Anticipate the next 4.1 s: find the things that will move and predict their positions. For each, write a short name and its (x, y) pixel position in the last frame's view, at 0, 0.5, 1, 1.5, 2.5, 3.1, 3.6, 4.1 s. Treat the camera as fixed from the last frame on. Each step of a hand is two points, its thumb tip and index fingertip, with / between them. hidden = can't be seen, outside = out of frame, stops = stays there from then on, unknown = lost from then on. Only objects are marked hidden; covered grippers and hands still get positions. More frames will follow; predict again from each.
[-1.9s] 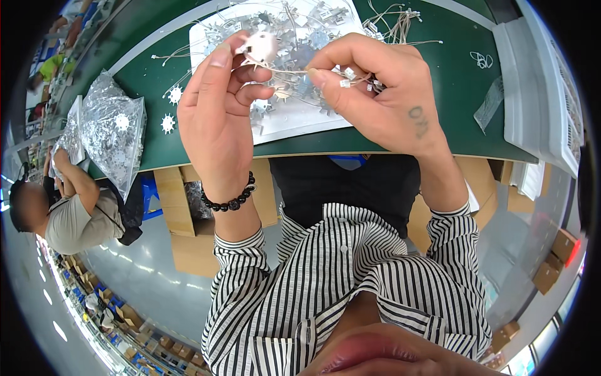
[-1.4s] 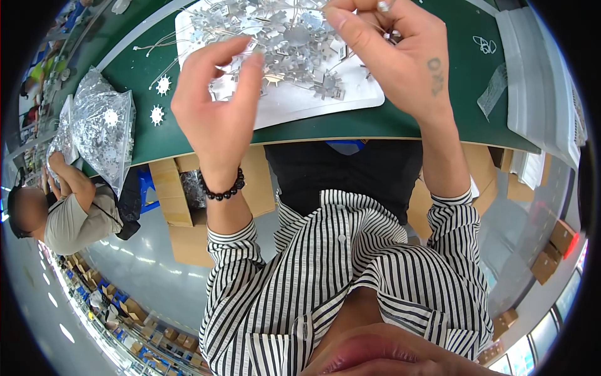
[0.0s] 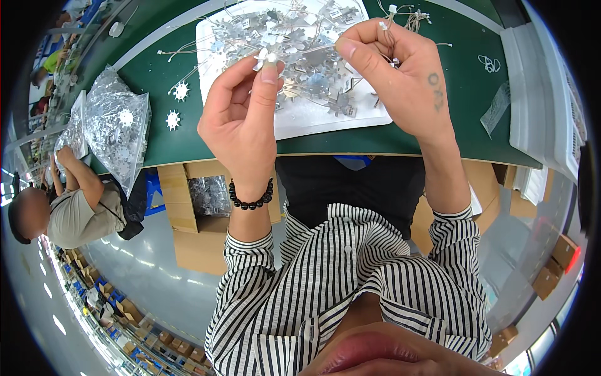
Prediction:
bunch of thin wires with white connectors: (388, 42) (378, 61) (385, 65) (411, 92) (398, 75) (396, 40) hidden hidden
silver star-shaped LED board: (270, 55) (316, 55) (318, 27) (327, 19) hidden hidden hidden hidden
left hand: (271, 76)/(256, 61) (301, 59)/(303, 40) (243, 11)/outside outside outside/(210, 7) outside outside (400, 38)/(389, 42)
right hand: (340, 52)/(340, 50) (336, 67)/(329, 64) (371, 37)/(342, 44) (377, 37)/(368, 34) (402, 26)/(387, 27) outside outside outside

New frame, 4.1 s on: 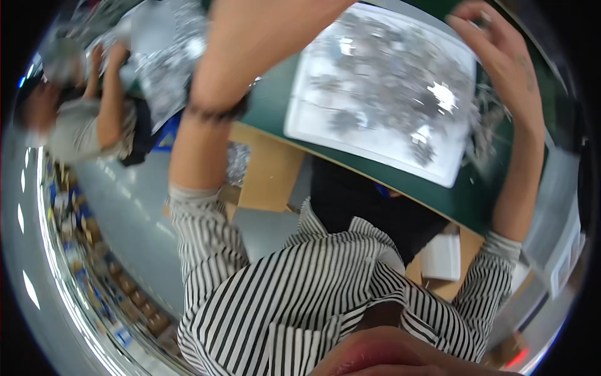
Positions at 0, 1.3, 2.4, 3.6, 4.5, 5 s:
bunch of thin wires with white connectors: hidden (489, 117) (507, 150) (503, 124) (484, 148) (482, 156)
silver star-shaped LED board: (267, 72) (267, 72) (453, 87) (474, 93) hidden hidden
left hand: (494, 131)/(484, 127) (278, 45)/(265, 42) (464, 108)/(446, 75) (474, 83)/(482, 77) (501, 18)/(486, 10) (494, 31)/(482, 30)
right hand: (465, 29)/(464, 24) (488, 77)/(484, 79) (488, 117)/(490, 114) (488, 104)/(489, 88) (481, 100)/(473, 94) (478, 104)/(469, 91)

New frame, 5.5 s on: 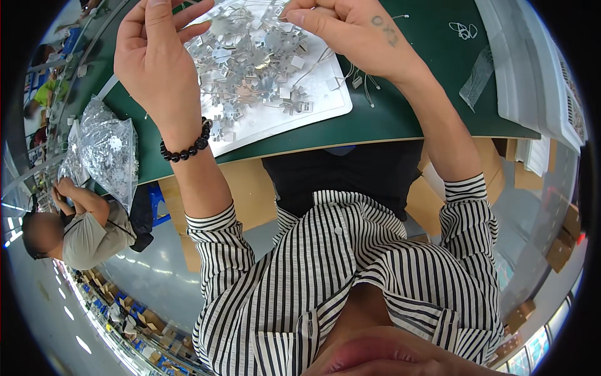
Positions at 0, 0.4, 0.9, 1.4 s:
bunch of thin wires with white connectors: (351, 64) (347, 51) (348, 36) (355, 28)
silver star-shaped LED board: (148, 118) (148, 118) (148, 118) (131, 125)
left hand: outside outside (136, 106)/(131, 112) (148, 112)/(139, 113)
right hand: (286, 12)/(278, 19) (303, 3)/(296, 6) outside/(326, 4) outside

